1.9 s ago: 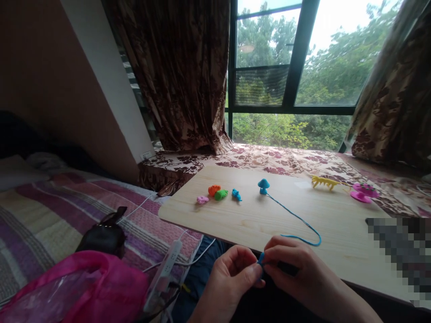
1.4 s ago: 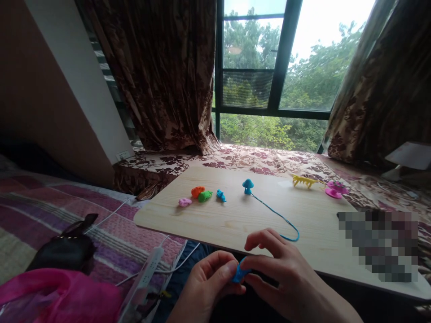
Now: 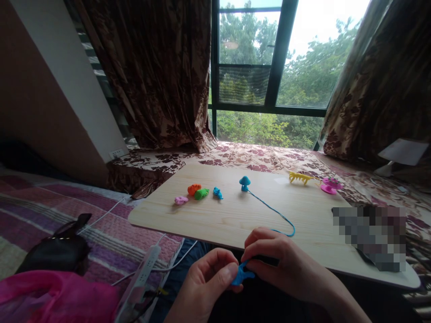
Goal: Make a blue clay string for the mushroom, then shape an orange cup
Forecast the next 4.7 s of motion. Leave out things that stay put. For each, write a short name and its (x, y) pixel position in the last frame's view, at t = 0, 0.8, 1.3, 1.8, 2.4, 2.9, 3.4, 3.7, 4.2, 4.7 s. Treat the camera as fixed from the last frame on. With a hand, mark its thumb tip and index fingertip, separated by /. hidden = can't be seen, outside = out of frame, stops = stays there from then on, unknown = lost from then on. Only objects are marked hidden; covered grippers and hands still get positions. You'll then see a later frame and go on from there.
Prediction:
blue clay plug: (241, 275) (240, 263) (242, 267) (245, 268) (248, 273) (247, 271) (247, 273) (247, 270) (243, 231) (261, 218)
blue clay string: (281, 215) (281, 215) (281, 215) (281, 215) (281, 215) (281, 215) (281, 215) (281, 215) (273, 205) (282, 203)
left hand: (238, 263)/(238, 267) (239, 258)/(241, 256) (241, 262)/(242, 261) (244, 262)/(243, 261) (247, 268)/(247, 263) (247, 269)/(245, 264) (247, 270)/(244, 264) (248, 267)/(244, 258) (247, 233)/(242, 225) (263, 219)/(261, 216)
right hand: (253, 267)/(244, 269) (256, 268)/(248, 261) (256, 269)/(248, 266) (258, 270)/(252, 263) (251, 261)/(250, 263) (254, 262)/(252, 268) (255, 266)/(252, 269) (259, 258)/(252, 255) (270, 232)/(264, 227) (275, 227)/(273, 227)

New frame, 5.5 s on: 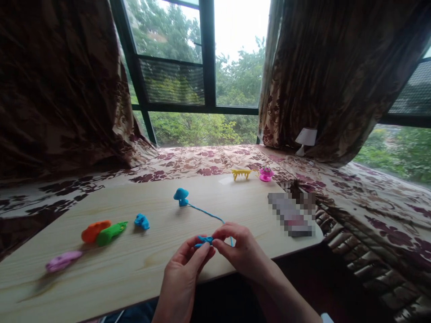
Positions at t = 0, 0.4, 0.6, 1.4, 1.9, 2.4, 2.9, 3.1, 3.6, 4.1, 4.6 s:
blue clay plug: (205, 241) (206, 243) (204, 244) (201, 253) (197, 253) (195, 254) (194, 255) (194, 254) (199, 266) (198, 270) (196, 272)
blue clay string: (215, 217) (218, 217) (218, 217) (211, 221) (209, 222) (209, 223) (209, 223) (209, 223) (207, 226) stops
left hand: (211, 244)/(208, 237) (210, 246)/(206, 239) (211, 246)/(207, 239) (202, 252)/(197, 243) (197, 253)/(190, 241) (197, 254)/(187, 240) (199, 256)/(187, 240) (199, 256)/(188, 240) (178, 267)/(186, 247) (179, 277)/(190, 266) (177, 281)/(187, 260)
right hand: (216, 242)/(212, 244) (215, 250)/(211, 242) (215, 248)/(210, 248) (212, 258)/(204, 245) (206, 259)/(198, 253) (206, 259)/(198, 247) (205, 260)/(199, 258) (206, 260)/(199, 254) (211, 268)/(198, 263) (210, 270)/(197, 267) (210, 272)/(196, 270)

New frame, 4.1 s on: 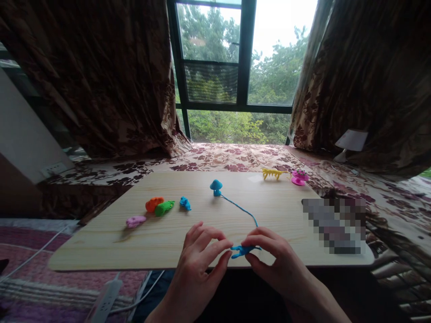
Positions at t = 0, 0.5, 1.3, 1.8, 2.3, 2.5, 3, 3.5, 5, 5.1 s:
blue clay plug: (241, 251) (239, 253) (237, 259) (238, 257) (240, 256) (240, 256) (240, 257) (243, 260) stops
left hand: (225, 253)/(235, 247) (223, 256)/(231, 241) (230, 260)/(237, 259) (230, 259)/(235, 248) (228, 258)/(232, 250) (227, 257)/(231, 260) (234, 272)/(236, 267) (229, 257)/(233, 265) (242, 253)/(245, 263) (241, 252)/(245, 261)
right hand: (252, 255)/(241, 249) (251, 257)/(241, 251) (248, 263)/(236, 258) (250, 261)/(239, 255) (251, 259)/(240, 253) (252, 258)/(241, 253) (252, 259)/(241, 254) (255, 262)/(244, 258) stops

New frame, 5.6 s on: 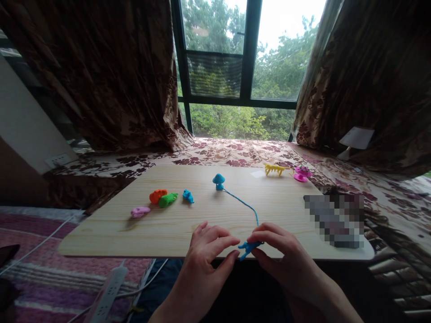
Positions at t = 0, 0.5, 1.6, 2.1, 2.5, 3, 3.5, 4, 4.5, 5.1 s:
left hand: (234, 251)/(242, 243) (234, 250)/(239, 252) (234, 249)/(245, 245) (234, 249)/(247, 243) (229, 251)/(238, 251) (238, 264)/(239, 262) (241, 259)/(241, 266) (240, 257)/(240, 266) (236, 261)/(241, 253) (238, 262)/(234, 253)
right hand: (258, 250)/(248, 246) (257, 251)/(247, 246) (254, 252)/(244, 249) (253, 252)/(243, 248) (254, 253)/(244, 248) (255, 253)/(246, 248) (254, 253)/(244, 248) (249, 254)/(242, 250) (250, 251)/(243, 248) (253, 249)/(247, 243)

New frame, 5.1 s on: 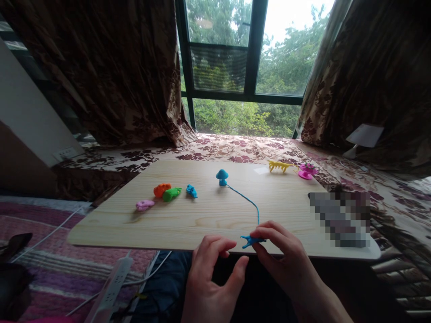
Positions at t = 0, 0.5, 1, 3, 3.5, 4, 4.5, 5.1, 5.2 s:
blue clay plug: (252, 240) (246, 248) (247, 251) (261, 204) (261, 204) (261, 207) (251, 133) (283, 122) (294, 120)
blue clay mushroom: (222, 177) (222, 177) (222, 177) (222, 177) (222, 177) (222, 177) (222, 177) (233, 169) (244, 164)
blue clay string: (253, 204) (251, 204) (252, 203) (253, 205) (253, 205) (255, 211) (248, 172) (260, 162) (277, 171)
left hand: (242, 257)/(238, 248) (244, 252)/(247, 259) (235, 248)/(241, 255) unknown
right hand: (258, 245)/(252, 239) (253, 254)/(245, 249) (256, 254)/(248, 251) (288, 203)/(284, 200) (269, 201)/(266, 200) (269, 206)/(266, 208) (255, 132)/(253, 128) (289, 121)/(285, 119) (300, 118)/(295, 117)

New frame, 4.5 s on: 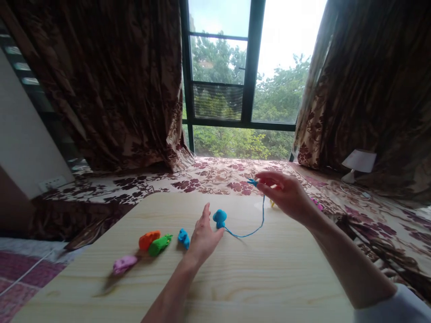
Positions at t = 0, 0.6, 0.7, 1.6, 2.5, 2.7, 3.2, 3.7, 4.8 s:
blue clay plug: (254, 182) (287, 169) (298, 166) (321, 166) (312, 180) (313, 183) (301, 210) (318, 172) (315, 217)
blue clay mushroom: (220, 218) (234, 209) (246, 203) (287, 205) (287, 201) (289, 206) stops
blue clay string: (253, 232) (266, 216) (287, 228) (320, 219) (316, 234) (314, 237) (314, 253) (321, 224) (304, 222)
left hand: (221, 228)/(209, 204) (238, 214)/(226, 194) (250, 209)/(237, 190) (287, 210)/(281, 191) (286, 214)/(293, 213) (287, 217)/(295, 217) (283, 216)/(287, 213) (279, 212)/(278, 200) (275, 213)/(275, 202)
right hand: (260, 184)/(256, 177) (295, 171)/(289, 166) (306, 168)/(299, 163) (328, 168)/(322, 165) (318, 182)/(312, 179) (320, 186)/(313, 183) (307, 213)/(303, 212) (321, 175)/(318, 173) (316, 219)/(319, 222)

